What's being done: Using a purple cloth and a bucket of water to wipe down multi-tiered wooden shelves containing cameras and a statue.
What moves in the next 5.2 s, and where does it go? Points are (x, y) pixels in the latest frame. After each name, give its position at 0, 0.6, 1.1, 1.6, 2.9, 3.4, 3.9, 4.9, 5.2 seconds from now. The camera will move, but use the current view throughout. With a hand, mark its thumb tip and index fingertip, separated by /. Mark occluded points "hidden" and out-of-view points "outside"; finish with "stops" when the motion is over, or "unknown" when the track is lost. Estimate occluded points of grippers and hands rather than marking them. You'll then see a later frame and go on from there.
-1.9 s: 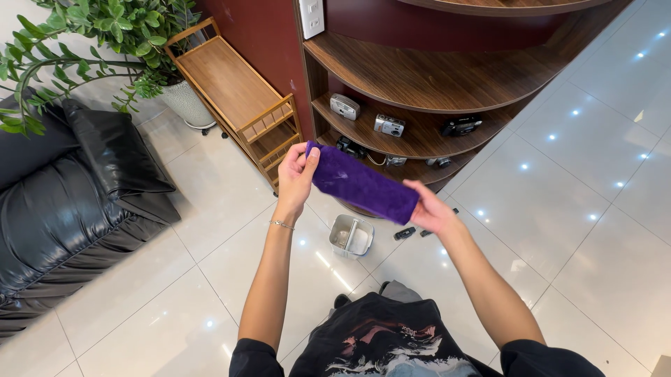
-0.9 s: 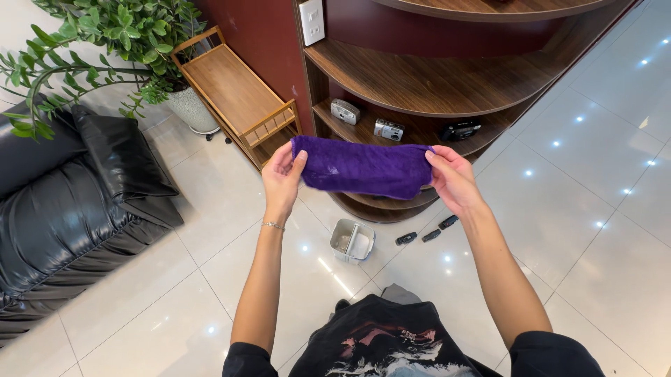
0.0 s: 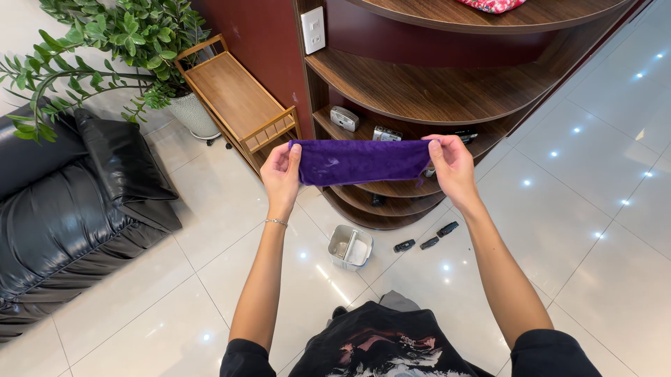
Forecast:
purple cloth: (362, 162) (364, 183) (365, 193) (406, 180) (427, 150) (506, 135) (395, 157) (426, 156) (435, 149)
left hand: (297, 147)/(299, 146) (310, 164)/(308, 161) (365, 195)/(369, 177) (409, 199)/(409, 178) (334, 178)/(328, 178) (340, 178)/(328, 184) (339, 178)/(326, 181) (346, 176)/(332, 181) (351, 176)/(336, 180)
right hand: (431, 144)/(429, 144) (414, 157)/(410, 151) (376, 190)/(370, 177) (414, 178)/(410, 165) (403, 154)/(410, 137) (456, 135)/(463, 122) (378, 165)/(381, 141) (402, 170)/(410, 146) (412, 152)/(418, 134)

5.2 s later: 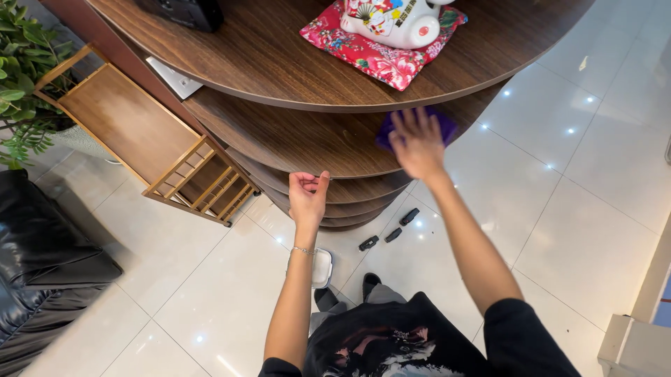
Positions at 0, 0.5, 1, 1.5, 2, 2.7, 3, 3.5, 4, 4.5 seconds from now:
purple cloth: (416, 129) (429, 135) (353, 146) (451, 107) (504, 95) (381, 140) (333, 118) (345, 102) (298, 85) (368, 101)
left hand: (327, 173)/(312, 179) (329, 174)/(314, 181) (330, 172)/(315, 178) (330, 174)/(317, 182) (326, 180)/(312, 187) (292, 195)/(282, 198) (262, 200)/(257, 202) (255, 179)/(254, 181) (259, 173)/(258, 175) (257, 173)/(256, 175)
right hand: (391, 135)/(395, 114) (405, 137)/(407, 118) (333, 161)/(331, 140) (424, 108)/(438, 90) (451, 105)/(454, 91) (370, 137)/(380, 126) (316, 125)/(320, 97) (337, 94)/(340, 86) (271, 105)/(281, 75) (340, 101)/(354, 85)

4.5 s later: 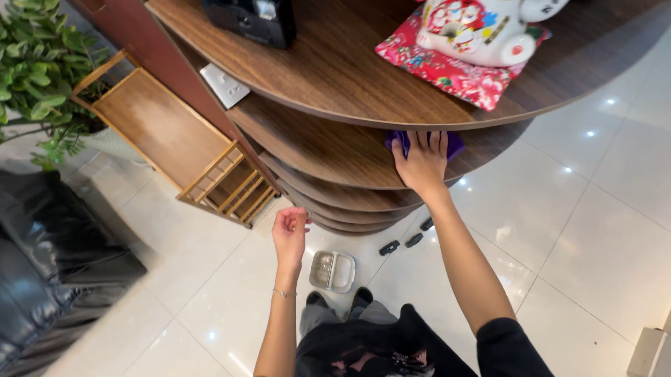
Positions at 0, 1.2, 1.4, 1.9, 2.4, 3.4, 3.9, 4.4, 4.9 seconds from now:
purple cloth: (424, 143) (340, 136) (335, 140) (338, 139) (383, 140) (430, 169) (338, 172) (452, 185) (502, 169)
left hand: (302, 209)/(301, 211) (303, 201)/(302, 202) (306, 201)/(304, 202) (300, 198)/(298, 199) (307, 197)/(306, 197) (307, 209)/(307, 208) (310, 208)/(310, 207) (321, 209)/(317, 207) (316, 219)/(299, 216)
right hand: (395, 141)/(409, 125) (315, 153)/(318, 123) (316, 163)/(312, 132) (316, 162)/(317, 128) (355, 145)/(367, 118) (402, 159)/(416, 155) (318, 185)/(319, 157) (429, 188)/(438, 173) (482, 165)/(492, 150)

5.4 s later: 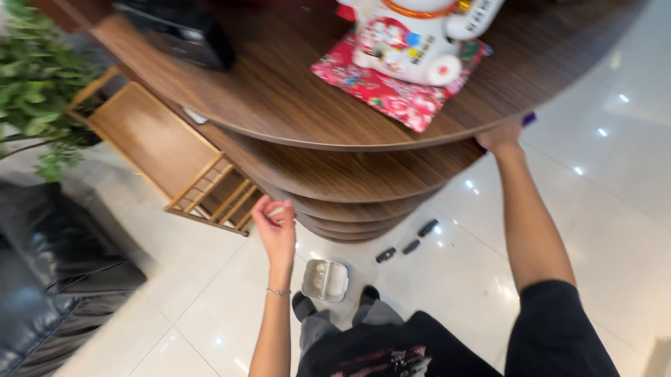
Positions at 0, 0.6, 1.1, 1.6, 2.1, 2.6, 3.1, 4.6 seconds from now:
purple cloth: (527, 119) (469, 152) (367, 148) (310, 128) (302, 155) (342, 127) (291, 142) (526, 172)
left hand: (286, 201)/(267, 196) (287, 207)/(276, 200) (278, 202)/(269, 195) (261, 205)/(257, 199) (262, 202)/(258, 196) (263, 203)/(259, 197) (263, 202)/(258, 196) (303, 211)/(294, 204)
right hand: (475, 117)/(481, 103) (434, 142)/(457, 124) (341, 151)/(357, 128) (287, 141)/(293, 110) (288, 174)/(279, 143) (319, 141)/(320, 112) (277, 164)/(268, 133) (470, 166)/(480, 149)

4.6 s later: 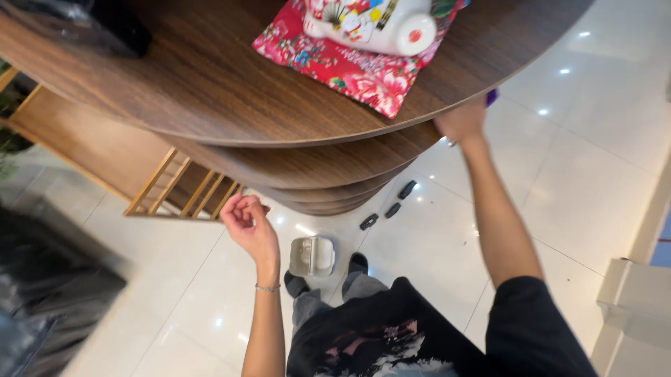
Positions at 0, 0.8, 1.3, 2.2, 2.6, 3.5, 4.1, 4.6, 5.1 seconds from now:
purple cloth: (490, 98) (324, 174) (172, 141) (144, 238) (245, 315) (309, 323) (296, 255) (336, 214) (323, 182)
left hand: (255, 199)/(243, 194) (204, 243)/(190, 235) (101, 266)/(90, 259) (128, 257)/(115, 254) (174, 287)/(166, 269) (270, 313)/(277, 300) (265, 251)/(270, 241) (312, 240)/(313, 236) (316, 233)/(317, 230)
right hand: (431, 103)/(439, 80) (299, 185)/(299, 147) (157, 157)/(146, 118) (149, 209)/(146, 209) (281, 257)/(236, 246) (341, 274)/(298, 288) (311, 252)/(307, 242) (346, 214)/(346, 211) (329, 194)/(327, 183)

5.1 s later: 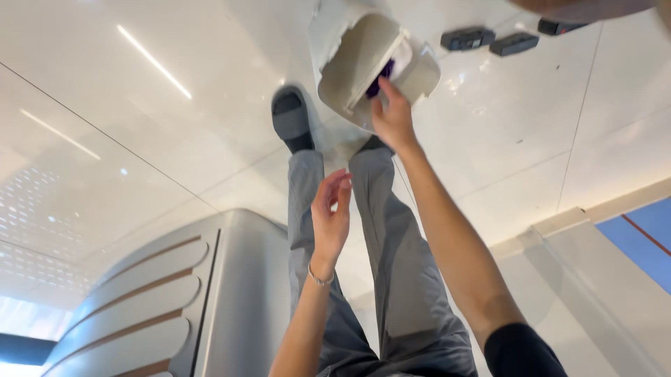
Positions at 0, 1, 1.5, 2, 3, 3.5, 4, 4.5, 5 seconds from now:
purple cloth: (381, 78) (335, 126) stops
black and silver compact camera: (467, 40) (467, 40) (467, 40) (467, 40) (469, 78) (508, 196) outside hidden hidden
left hand: (347, 185)/(346, 175) (419, 213)/(405, 181) (500, 279)/(502, 247) (495, 180)/(497, 154) (475, 99)/(489, 70) (525, 229)/(518, 196) outside unknown
right hand: (377, 103)/(382, 80) (448, 208)/(448, 188) (564, 316)/(549, 291) (592, 251)/(578, 230) (555, 174)/(546, 161) (573, 230)/(559, 213) outside/(638, 282) unknown

